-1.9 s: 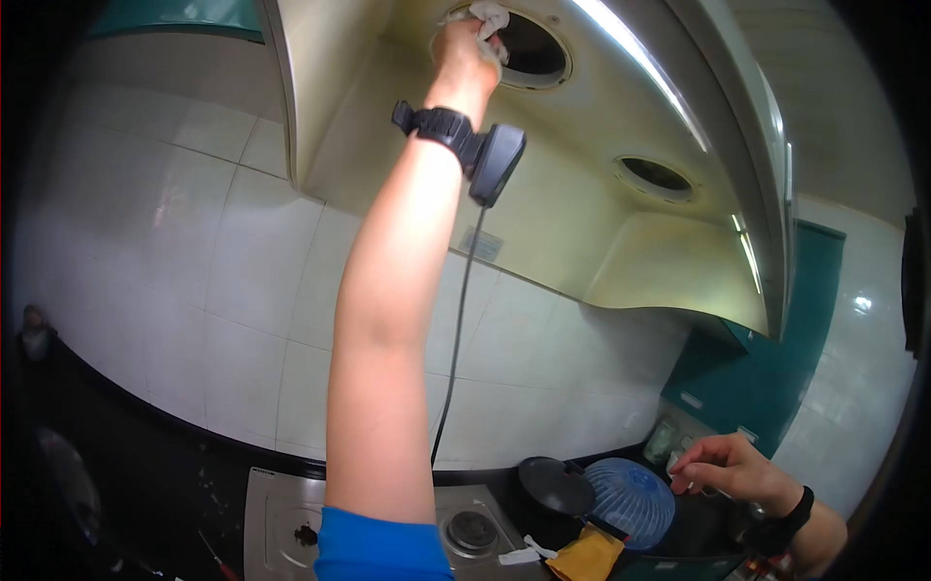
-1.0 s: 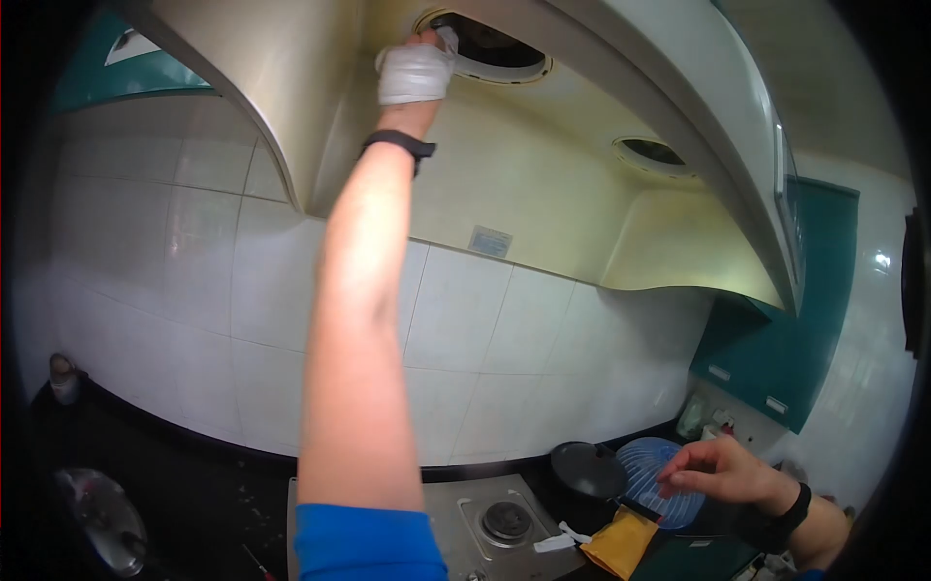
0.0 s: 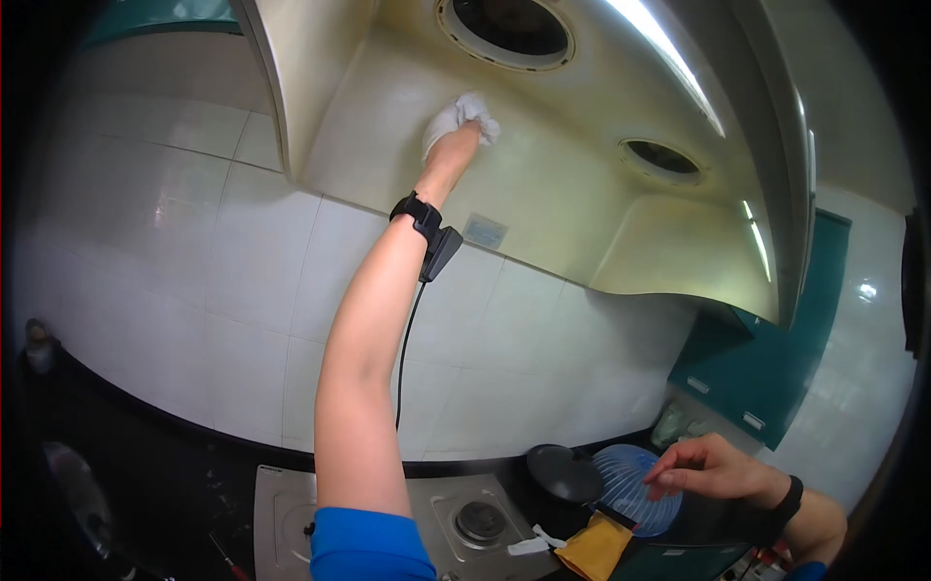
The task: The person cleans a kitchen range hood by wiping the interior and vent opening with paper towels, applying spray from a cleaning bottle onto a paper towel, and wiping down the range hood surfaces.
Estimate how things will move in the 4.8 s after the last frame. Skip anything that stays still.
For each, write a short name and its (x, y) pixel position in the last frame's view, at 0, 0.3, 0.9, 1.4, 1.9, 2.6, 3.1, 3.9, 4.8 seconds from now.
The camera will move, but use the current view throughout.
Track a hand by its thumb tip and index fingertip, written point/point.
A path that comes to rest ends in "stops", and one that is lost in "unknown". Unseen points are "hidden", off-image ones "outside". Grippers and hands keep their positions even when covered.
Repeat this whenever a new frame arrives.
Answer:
crumpled white paper towel: (474, 115) (474, 71) (514, 21) (466, 46) (499, 1) (493, 11) (475, 7) (516, 21) (488, 34)
left hand: (478, 118)/(482, 105) (480, 78)/(479, 68) (516, 34)/(507, 27) (466, 55)/(462, 47) (540, 6)/outside outside/(472, 12) (492, 5)/(470, 20) (548, 19)/(530, 41) (491, 36)/(474, 38)
right hand: (665, 480)/(649, 482) (657, 477)/(645, 477) (678, 489)/(663, 491) (653, 488)/(639, 487) (676, 494)/(660, 494) (680, 488)/(667, 486) (674, 493)/(660, 489) (675, 501)/(663, 497) (704, 499)/(693, 496)

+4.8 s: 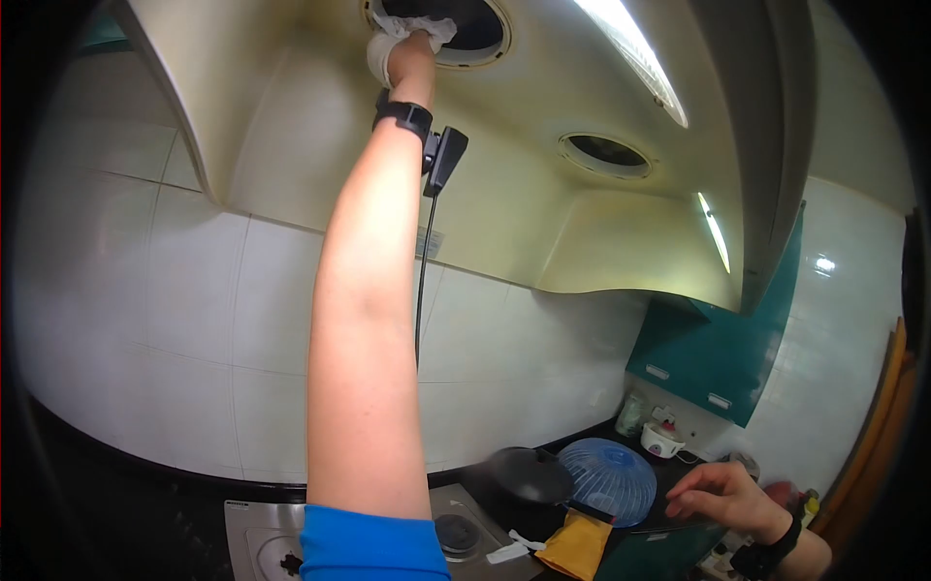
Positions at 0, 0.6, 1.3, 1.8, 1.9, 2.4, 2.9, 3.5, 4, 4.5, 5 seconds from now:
crumpled white paper towel: (419, 29) (432, 159) (600, 275) (596, 267) (579, 234) (572, 163) (586, 150) (590, 141) (585, 141) (591, 132) (603, 142)
left hand: (422, 30)/(405, 34) (443, 162)/(452, 137) (602, 280)/(595, 274) (601, 278)/(593, 268) (584, 238)/(574, 237) (578, 162)/(570, 160) (591, 153)/(581, 148) (594, 138)/(591, 135) (589, 136)/(582, 131) (594, 134)/(587, 126) (610, 155)/(604, 148)
right hand: (684, 500)/(671, 497) (626, 479)/(613, 471) (623, 295)/(607, 295) (617, 294)/(609, 301) (609, 267)/(605, 271) (604, 150)/(604, 158) (602, 148)/(601, 151) (608, 155)/(602, 158) (609, 162)/(611, 156) (610, 172)/(627, 151) (603, 176)/(622, 149)

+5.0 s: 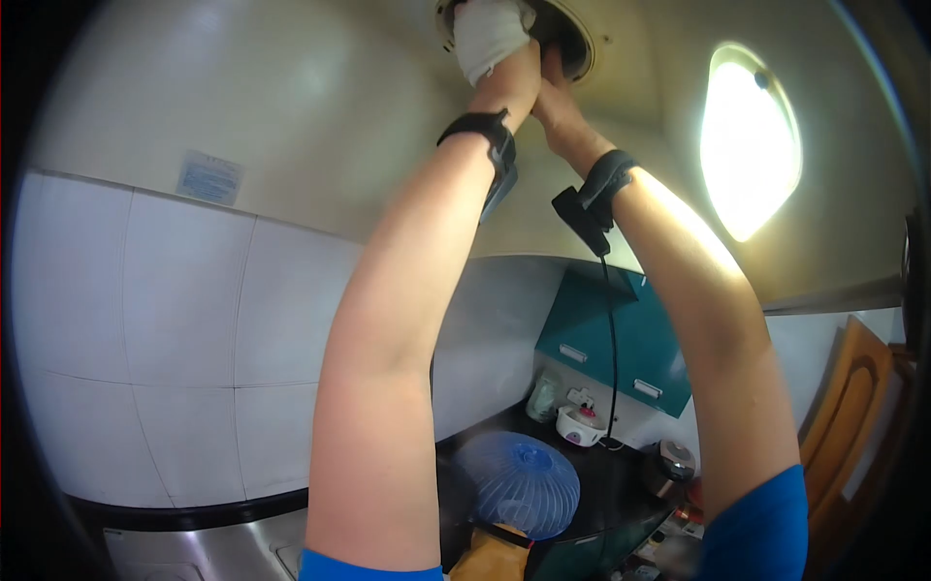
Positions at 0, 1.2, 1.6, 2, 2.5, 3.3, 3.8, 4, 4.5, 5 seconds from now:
crumpled white paper towel: (516, 13) (508, 9) (472, 57) (471, 40) (491, 47) (505, 79) (479, 126) (509, 151) (503, 180) outside
left hand: (527, 33)/(518, 26) (542, 55)/(557, 39) (471, 70)/(476, 47) (477, 39)/(467, 28) (495, 35)/(490, 30) (490, 81)/(490, 65) (485, 116)/(474, 109) (501, 131)/(495, 141) (518, 177)/(494, 172) outside
right hand: (512, 69)/(548, 44) (508, 70)/(541, 39) (524, 84)/(552, 30) (529, 84)/(563, 29) (529, 87)/(559, 30) (517, 117)/(535, 71) (458, 164)/(467, 146) (499, 176)/(485, 167) (503, 206)/(484, 198) (548, 42)/(524, 38)

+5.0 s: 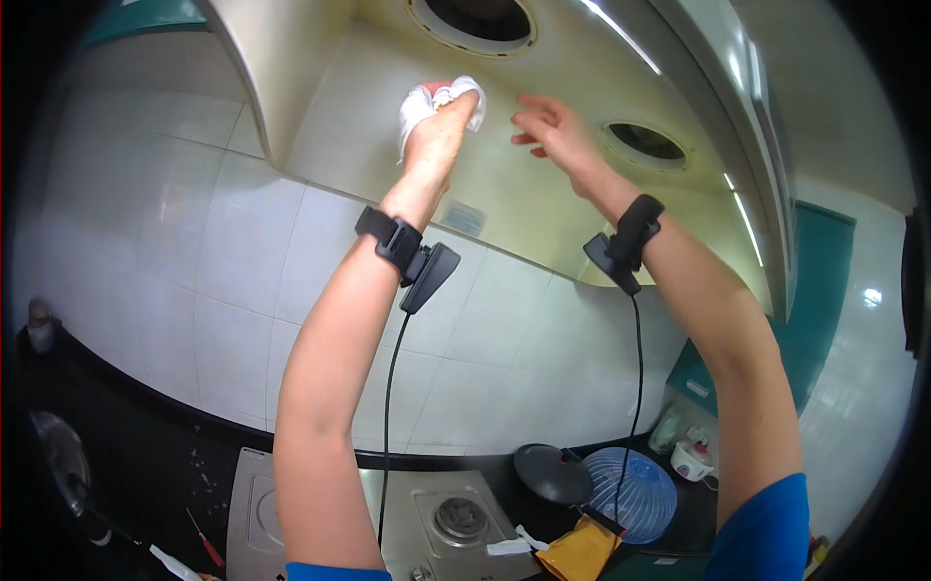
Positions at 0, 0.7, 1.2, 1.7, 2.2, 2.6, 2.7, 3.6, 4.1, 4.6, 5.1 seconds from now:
crumpled white paper towel: (460, 99) (405, 18) (379, 29) outside hidden hidden hidden (391, 11) hidden hidden hidden
left hand: (479, 93)/(460, 92) (425, 20)/(396, 21) (394, 32)/(370, 33) outside/(373, 2) outside (421, 10)/(415, 1) (427, 14)/(425, 4) (400, 12)/(391, 13) (382, 9)/(395, 19) (406, 15)/(401, 10) (413, 26)/(409, 23)
right hand: (514, 114)/(516, 108) (462, 38)/(501, 7) (445, 40)/(475, 6) (418, 42)/outside (402, 43)/outside (446, 48)/outside (443, 49)/outside (429, 41)/(446, 4) (408, 49)/outside (414, 47)/outside (426, 64)/(451, 5)

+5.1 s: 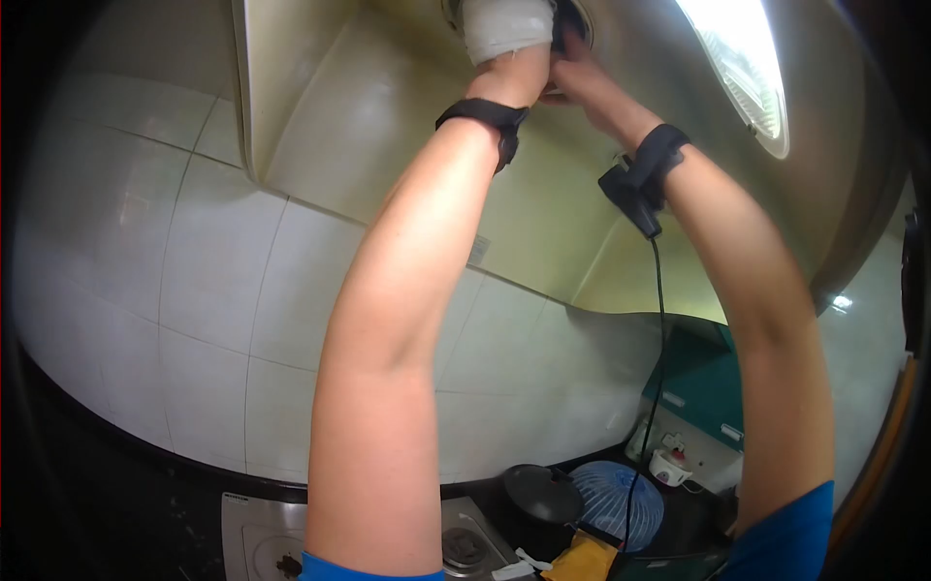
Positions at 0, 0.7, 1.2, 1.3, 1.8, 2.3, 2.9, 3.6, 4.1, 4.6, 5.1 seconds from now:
crumpled white paper towel: hidden (510, 5) (490, 111) (485, 121) (511, 162) (513, 160) (514, 153) outside hidden hidden hidden
left hand: (531, 29)/(526, 25) (543, 59)/(543, 49) (479, 94)/(486, 89) (474, 109)/(483, 101) (501, 153)/(495, 149) (498, 156)/(491, 150) (509, 151)/(482, 151) outside unknown
right hand: (540, 68)/(562, 23) (541, 75)/(545, 26) (534, 128)/(542, 91) (522, 145)/(519, 123) (526, 170)/(521, 178) (536, 160)/(534, 174) (547, 152)/(528, 163) (638, 195)/(629, 226) unknown

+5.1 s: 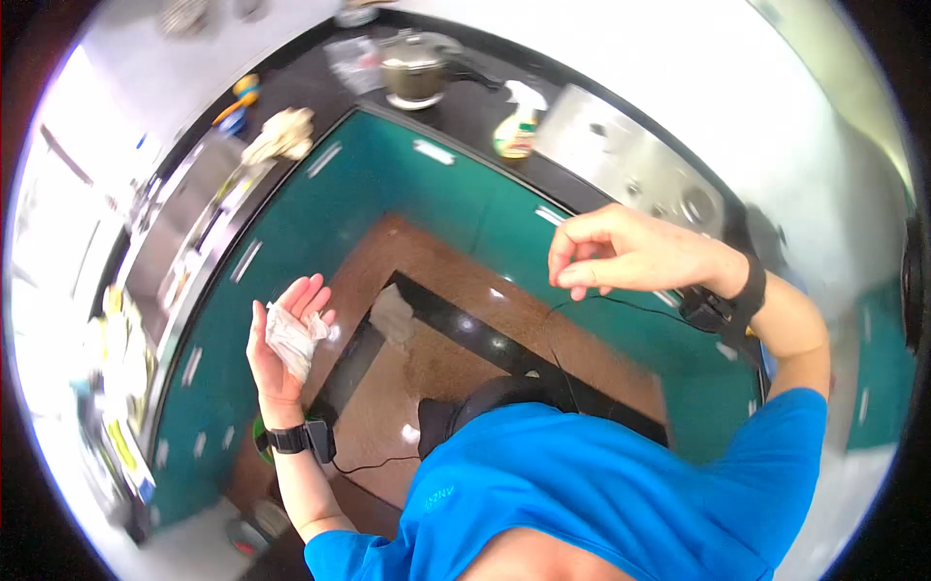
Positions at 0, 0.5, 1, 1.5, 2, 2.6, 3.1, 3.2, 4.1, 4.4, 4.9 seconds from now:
left hand: (253, 299)/(305, 277) (675, 190)/(712, 207) (785, 200)/(794, 222) (804, 171)/(814, 212) (817, 169)/(831, 214) (833, 180)/(848, 222) (832, 180)/(849, 221) (830, 182)/(847, 222) (825, 199)/(838, 234) (828, 197)/(841, 234) (820, 192)/(838, 232)
right hand: (567, 283)/(567, 284) (706, 314)/(711, 294) (771, 270)/(787, 248) (794, 236)/(808, 225) (796, 239)/(812, 227) (820, 256)/(832, 249) (811, 251)/(821, 254) (805, 250)/(816, 249) (794, 272)/(806, 244) (792, 275)/(803, 248) (799, 259)/(818, 249)

